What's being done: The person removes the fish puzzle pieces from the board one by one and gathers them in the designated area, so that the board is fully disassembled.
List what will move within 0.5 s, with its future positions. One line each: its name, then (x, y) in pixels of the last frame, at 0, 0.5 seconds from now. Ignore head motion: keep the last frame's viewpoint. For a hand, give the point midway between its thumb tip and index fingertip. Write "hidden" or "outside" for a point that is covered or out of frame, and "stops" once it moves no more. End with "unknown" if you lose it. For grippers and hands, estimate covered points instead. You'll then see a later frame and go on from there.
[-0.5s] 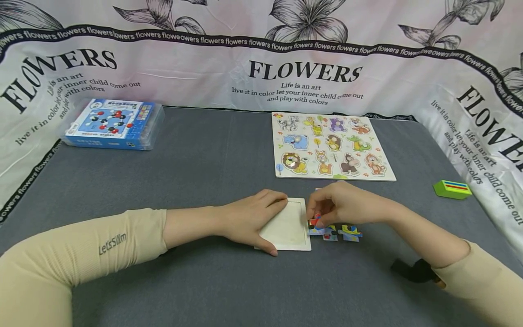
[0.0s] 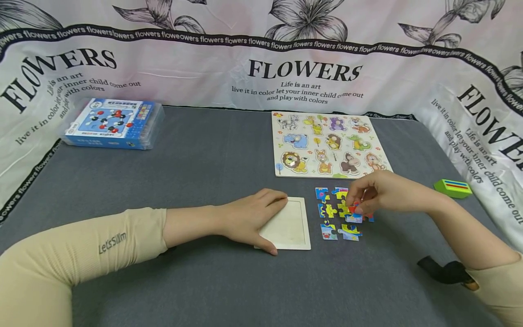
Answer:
red and blue jigsaw piece: (354, 213) (372, 226)
right hand: (354, 211) (371, 219)

